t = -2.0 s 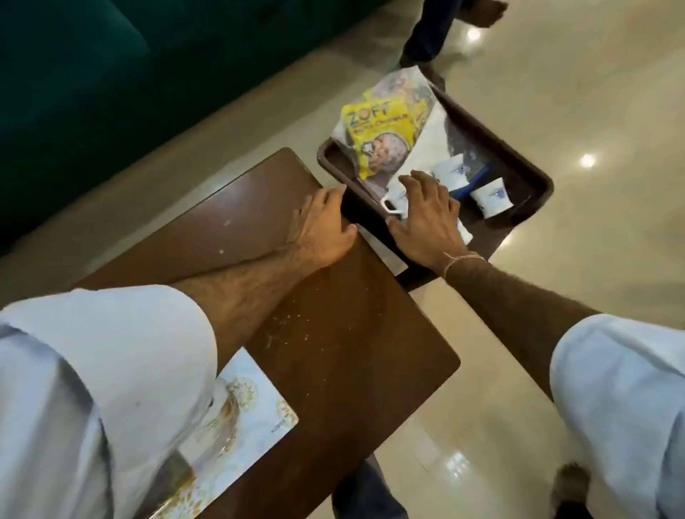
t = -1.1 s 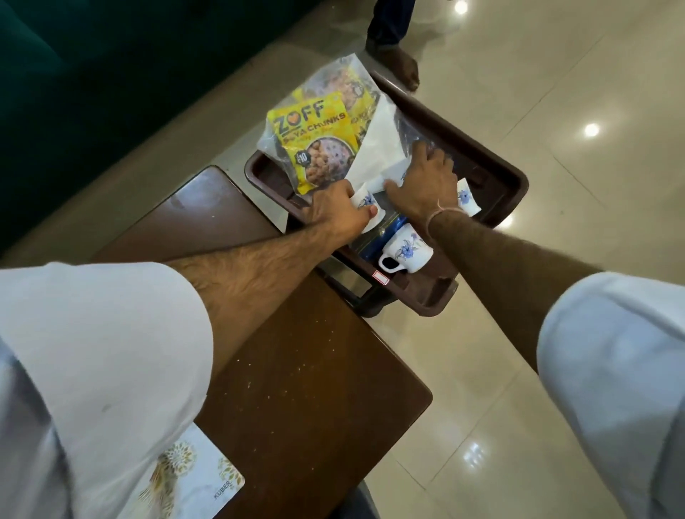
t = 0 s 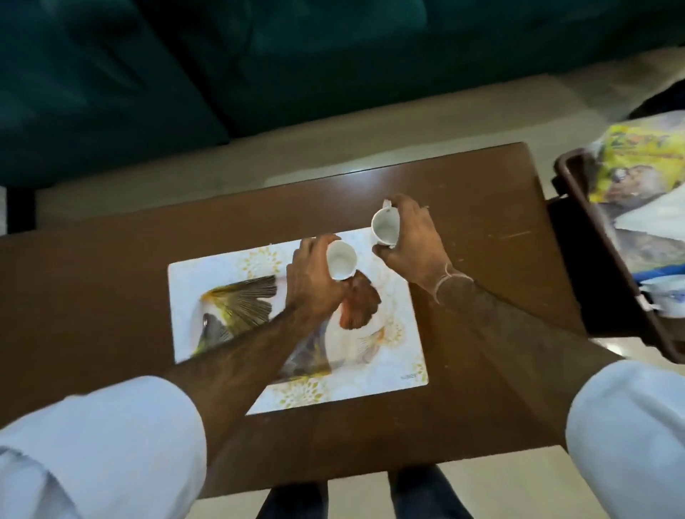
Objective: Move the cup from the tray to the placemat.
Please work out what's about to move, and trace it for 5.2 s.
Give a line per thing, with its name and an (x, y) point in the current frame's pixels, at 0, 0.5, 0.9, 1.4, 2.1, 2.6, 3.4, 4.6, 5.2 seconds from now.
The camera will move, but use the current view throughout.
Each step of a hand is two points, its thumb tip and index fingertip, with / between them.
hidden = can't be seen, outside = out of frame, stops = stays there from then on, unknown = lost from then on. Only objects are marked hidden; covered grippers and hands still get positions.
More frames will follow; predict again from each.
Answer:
white cup with blue print: (341, 260) (267, 339) (264, 340) (269, 341) (268, 350) stops
white cup with blue print: (386, 226) (281, 293) (277, 301) (271, 304) (266, 305) stops
white cup with blue print: outside outside outside outside outside outside outside (414, 257) (318, 337)
white cup with blue print: outside outside outside outside outside outside outside (460, 217) (305, 289)
left hand: (356, 280)/(338, 244) (266, 365)/(268, 314) (280, 362)/(256, 319) (256, 354)/(256, 325) (234, 303)/(225, 293) (426, 219)/(421, 202) outside/(671, 278) (447, 260)/(406, 237) (342, 333)/(301, 320)
right hand: (375, 251)/(388, 201) (293, 319)/(270, 277) (292, 324)/(257, 277) (291, 319)/(252, 292) (321, 292)/(287, 250) (475, 230)/(481, 196) outside (438, 234)/(472, 202) (288, 313)/(305, 273)

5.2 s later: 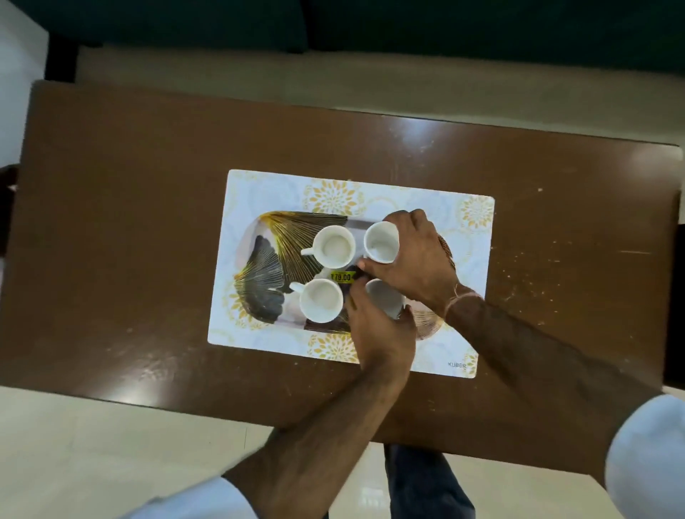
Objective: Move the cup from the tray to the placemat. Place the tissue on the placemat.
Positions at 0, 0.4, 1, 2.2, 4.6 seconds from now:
white cup with blue print: (384, 299) (381, 294) (375, 292) (362, 304) hidden
white cup with blue print: (382, 243) (379, 245) (381, 246) (370, 257) hidden
left hand: (412, 302)/(369, 275) (409, 291)/(360, 277) (397, 323)/(366, 297) (325, 282)/(329, 264) outside
right hand: (359, 264)/(387, 225) (356, 264)/(389, 228) (372, 267)/(396, 223) (366, 291)/(363, 270) outside

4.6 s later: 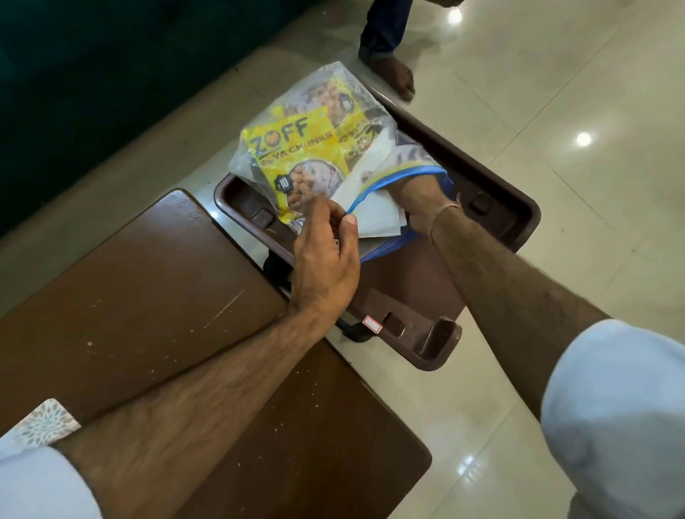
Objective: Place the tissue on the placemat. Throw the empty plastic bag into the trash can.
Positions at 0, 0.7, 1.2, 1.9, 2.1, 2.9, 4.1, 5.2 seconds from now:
white folded tissue: (372, 193) (407, 320) (202, 445) outside outside outside outside outside
clear plastic bag with blue zipper: (332, 158) (364, 188) (364, 188) (364, 188) (364, 188) (364, 188) (364, 188) (358, 171)
left hand: (347, 216)/(343, 222) (392, 356)/(370, 322) (159, 504)/(161, 477) outside outside outside outside (415, 222)/(406, 220)
right hand: (379, 180)/(383, 172) (415, 287)/(403, 264) (183, 502)/(191, 449) outside outside outside/(72, 514) (119, 427)/(135, 406) (401, 221)/(394, 212)

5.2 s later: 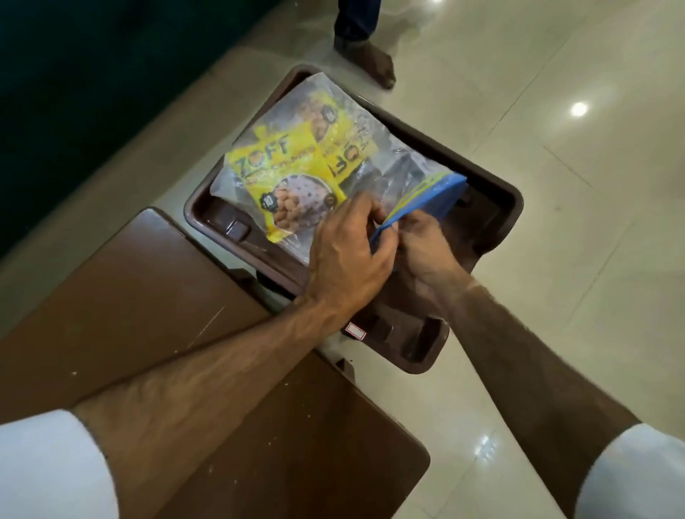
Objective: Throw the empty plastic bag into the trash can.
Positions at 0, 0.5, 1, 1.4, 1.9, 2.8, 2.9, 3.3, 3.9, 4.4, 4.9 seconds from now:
clear plastic bag with blue zipper: (332, 171) (333, 167) (344, 184) (350, 196) (345, 202) (146, 180) (131, 186) outside hidden hidden hidden
yellow Zoff soya chunks packet: (286, 180) (300, 181) (318, 182) (368, 235) (506, 360) (349, 260) (301, 298) (301, 298) (301, 298) hidden hidden
yellow Zoff soya chunks packet: (334, 137) (350, 145) (369, 154) (387, 177) (430, 305) (367, 184) (335, 195) (335, 195) (335, 195) hidden hidden
left hand: (387, 224)/(377, 223) (367, 192)/(357, 196) (348, 210)/(339, 211) (333, 188)/(321, 177) (373, 224)/(332, 186) (24, 242)/outside outside unknown

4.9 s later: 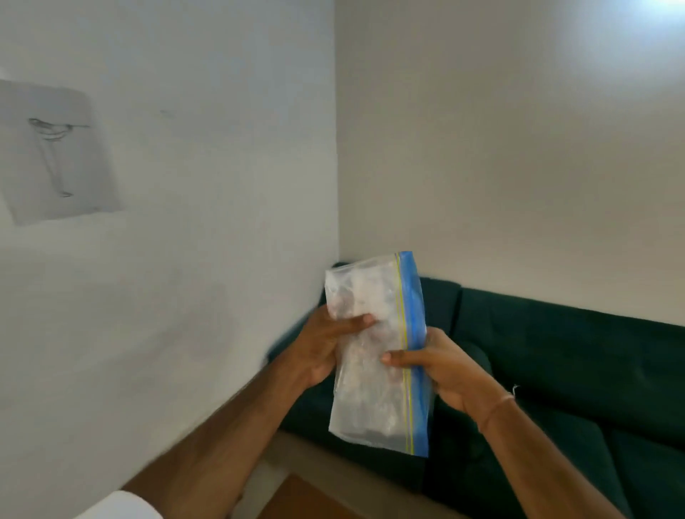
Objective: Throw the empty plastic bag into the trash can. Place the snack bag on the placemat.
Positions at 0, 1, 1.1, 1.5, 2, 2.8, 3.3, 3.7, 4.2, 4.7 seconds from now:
clear plastic bag with blue zipper: (377, 353) (187, 441) (184, 460) outside outside outside outside hidden hidden hidden
left hand: (376, 327)/(377, 309) (180, 448)/(174, 433) (176, 469)/(175, 452) outside outside (193, 476)/(196, 463) (223, 348)/(226, 338) (296, 282)/(301, 273) (485, 304)/(477, 292) outside
right hand: (382, 363)/(381, 340) (197, 440)/(204, 426) (196, 458)/(194, 450) outside outside (193, 469)/(198, 455) (227, 349)/(229, 335) (305, 282)/(303, 274) (513, 304)/(515, 291) outside

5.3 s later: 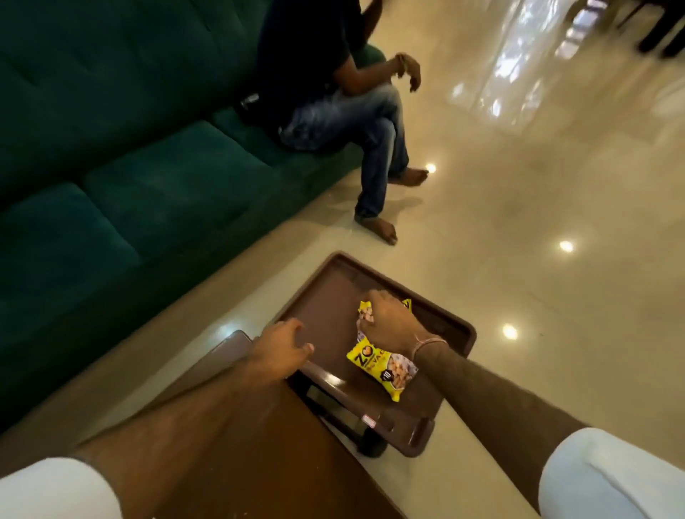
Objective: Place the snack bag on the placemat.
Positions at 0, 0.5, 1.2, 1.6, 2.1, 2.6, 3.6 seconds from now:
yellow Zoff soya chunks packet: (382, 366) (385, 356) (389, 359) (329, 348) (160, 478) outside outside
yellow Zoff soya chunks packet: (372, 311) (389, 313) (369, 308) (262, 326) outside outside outside
left hand: (313, 345)/(302, 326) (377, 310)/(356, 302) (358, 316)/(351, 308) (257, 332)/(251, 321) outside outside outside
right hand: (360, 322)/(367, 304) (389, 326)/(416, 331) (401, 359)/(399, 360) (338, 349)/(331, 339) (161, 485)/(158, 462) outside outside

